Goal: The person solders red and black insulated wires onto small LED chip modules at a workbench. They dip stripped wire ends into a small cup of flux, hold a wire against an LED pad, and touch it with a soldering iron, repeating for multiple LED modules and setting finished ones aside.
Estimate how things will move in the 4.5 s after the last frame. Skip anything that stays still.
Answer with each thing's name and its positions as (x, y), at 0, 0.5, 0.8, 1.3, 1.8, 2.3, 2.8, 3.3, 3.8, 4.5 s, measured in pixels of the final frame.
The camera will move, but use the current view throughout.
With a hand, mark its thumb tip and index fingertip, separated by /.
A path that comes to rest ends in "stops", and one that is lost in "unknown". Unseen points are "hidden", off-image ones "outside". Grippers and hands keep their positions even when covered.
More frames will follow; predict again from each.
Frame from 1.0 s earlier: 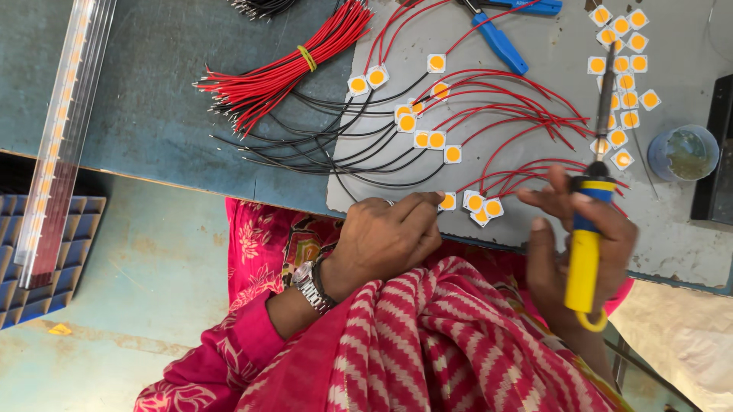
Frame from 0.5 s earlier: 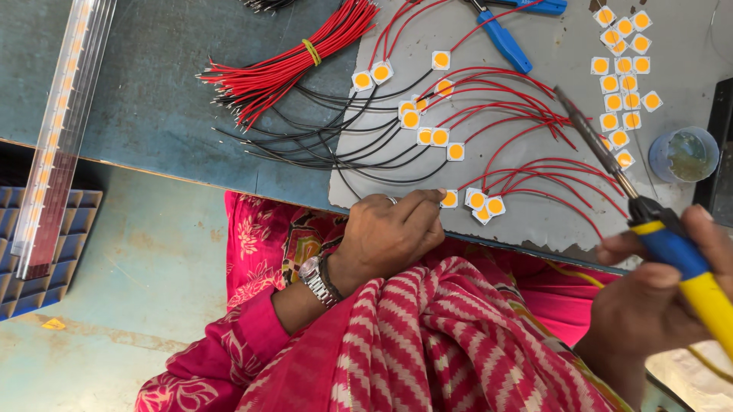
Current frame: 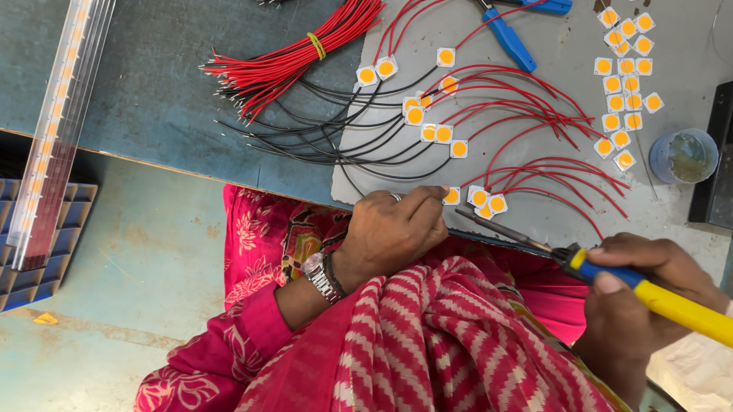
yellow and blue soldering iron: (607, 275) (586, 267) (574, 274) (586, 278) (575, 272) (565, 273) (572, 270) (629, 255) (636, 256) (622, 240)
single LED module with wires: (451, 196) (452, 196) (451, 195) (449, 195) (447, 195) (443, 196) (441, 195) (419, 161) (409, 136) hidden
left hand: (434, 212)/(428, 209) (435, 213)/(430, 209) (437, 214)/(430, 209) (436, 214)/(431, 207) (434, 214)/(426, 209) (431, 215)/(424, 208) (428, 215)/(421, 207) (404, 185)/(393, 175) (439, 178)/(393, 93) (370, 117)/(365, 113)
right hand: (606, 274)/(614, 257) (572, 261)/(579, 245) (556, 271)/(563, 250) (563, 274)/(569, 249) (549, 266)/(554, 244) (533, 269)/(533, 249) (539, 261)/(545, 245) (621, 261)/(630, 246) (635, 258)/(633, 249) (621, 239)/(622, 230)

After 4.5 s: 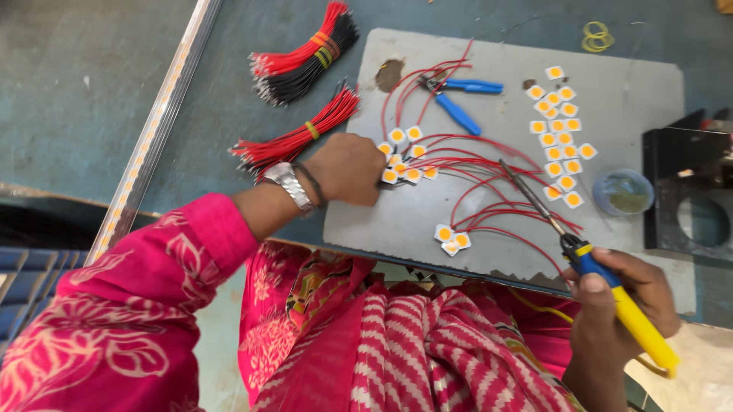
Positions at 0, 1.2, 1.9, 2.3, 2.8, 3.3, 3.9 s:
yellow and blue soldering iron: (593, 272) (557, 278) (664, 308) outside outside outside hidden
bunch of LED modules with red and black wires: (405, 160) outside outside hidden hidden hidden hidden
cluster of LED modules with red wires: (452, 239) (452, 239) (452, 239) (452, 239) (444, 205) stops
left hand: (367, 181)/(363, 178) outside (405, 74)/(435, 8) (333, 230)/(334, 170) (450, 235)/(463, 218) (428, 250)/(437, 232) (406, 376)/(409, 353)
right hand: (595, 272)/(601, 266) (531, 260)/(548, 250) (645, 327)/(666, 307) outside outside (601, 307)/(602, 287) (539, 376)/(544, 308)

